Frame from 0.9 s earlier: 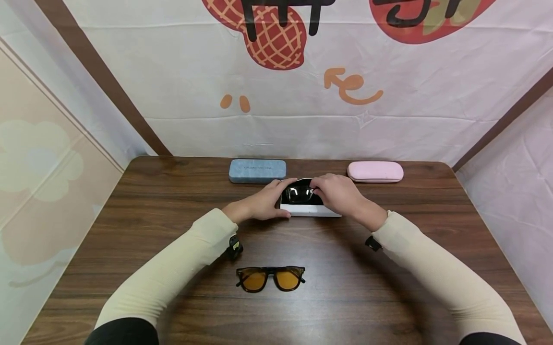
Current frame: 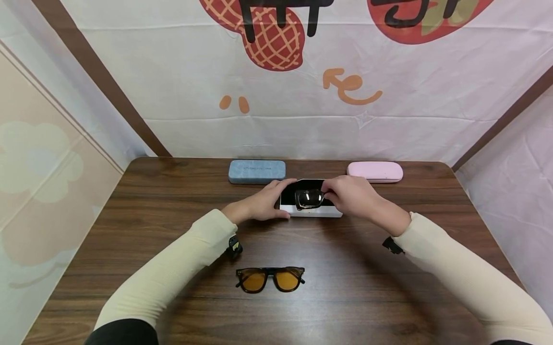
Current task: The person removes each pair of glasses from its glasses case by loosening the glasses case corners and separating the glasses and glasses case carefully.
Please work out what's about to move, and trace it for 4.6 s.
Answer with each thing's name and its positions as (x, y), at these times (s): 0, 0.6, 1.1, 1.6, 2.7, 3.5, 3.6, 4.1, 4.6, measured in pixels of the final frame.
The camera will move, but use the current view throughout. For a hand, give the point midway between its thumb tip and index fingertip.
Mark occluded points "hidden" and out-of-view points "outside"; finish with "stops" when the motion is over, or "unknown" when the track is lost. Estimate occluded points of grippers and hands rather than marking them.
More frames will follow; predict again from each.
tortoiseshell rectangular sunglasses: (327, 196) (331, 207) (338, 223) (344, 242) (345, 267) stops
right hand: (313, 195) (319, 208) (327, 223) (334, 242) (336, 265) stops

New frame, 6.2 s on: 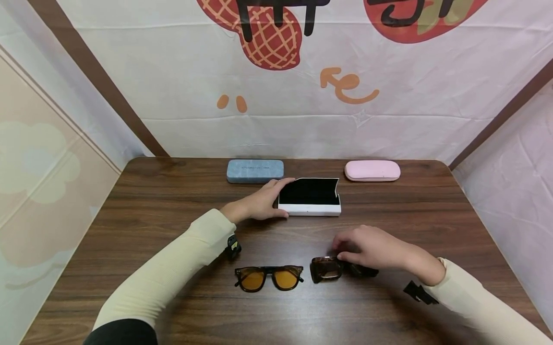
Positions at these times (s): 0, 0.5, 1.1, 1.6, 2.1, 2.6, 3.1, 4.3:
right hand: (325, 253) (316, 255) (311, 254) unknown

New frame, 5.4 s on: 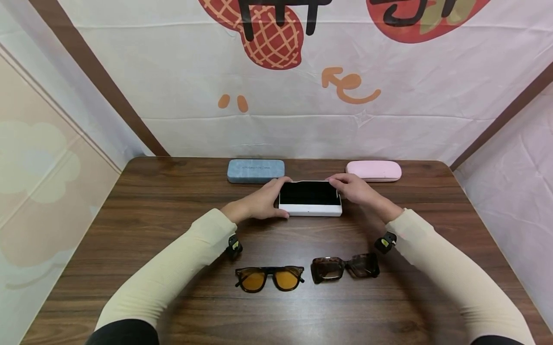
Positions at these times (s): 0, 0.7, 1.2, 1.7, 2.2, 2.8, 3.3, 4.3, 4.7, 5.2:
white glasses case: (310, 199) (310, 202) (311, 202) (310, 204) (310, 204) (310, 204) (310, 204) (301, 200) (289, 198) (273, 197)
left hand: (281, 197) (281, 202) (280, 203) (280, 204) (280, 205) (280, 204) (281, 204) (271, 199) (259, 198) (243, 197)
right hand: (317, 181) (318, 192) (319, 196) (319, 201) (319, 202) (319, 201) (319, 202) (309, 199) (298, 197) (282, 196)

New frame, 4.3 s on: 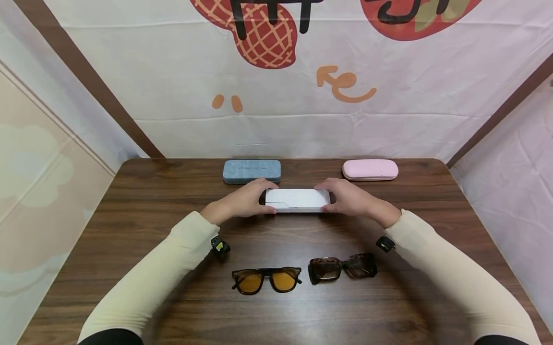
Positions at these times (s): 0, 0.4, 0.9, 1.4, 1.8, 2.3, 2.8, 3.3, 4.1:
white glasses case: (297, 200) (285, 199) (269, 198) (256, 196) (251, 196) stops
left hand: (267, 200) (255, 199) (239, 198) (226, 196) (221, 195) (220, 194) (222, 194) (221, 189) (245, 168)
right hand: (306, 199) (295, 198) (279, 197) (265, 196) (260, 195) (259, 194) (259, 194) (258, 193) (269, 181)

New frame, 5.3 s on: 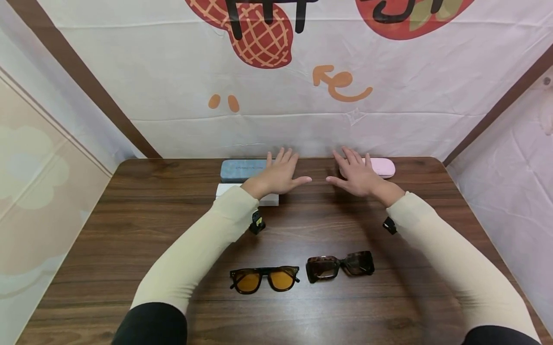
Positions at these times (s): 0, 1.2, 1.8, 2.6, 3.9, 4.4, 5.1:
pink glasses case: (368, 168) (368, 168) (366, 168) (363, 173) (361, 175) (350, 181) (331, 192)
left hand: (294, 164) (330, 164) (341, 171) (335, 174) (330, 177) (320, 184) (302, 194)

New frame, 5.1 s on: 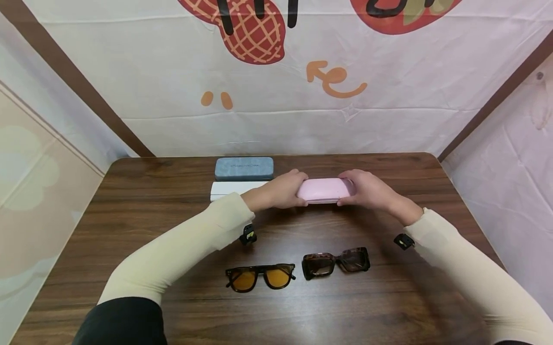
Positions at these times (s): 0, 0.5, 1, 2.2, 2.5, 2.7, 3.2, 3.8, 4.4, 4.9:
pink glasses case: (326, 190) (318, 197) (316, 199) (318, 200) (318, 200) (319, 200) (319, 199) (319, 199) (319, 195) (319, 194)
left hand: (297, 192) (289, 198) (287, 200) (294, 201) (294, 201) (294, 200) (295, 201) (296, 199) (295, 195) (295, 194)
right hand: (327, 190) (318, 196) (316, 199) (319, 200) (318, 200) (318, 200) (321, 197) (320, 195) (322, 184) (322, 181)

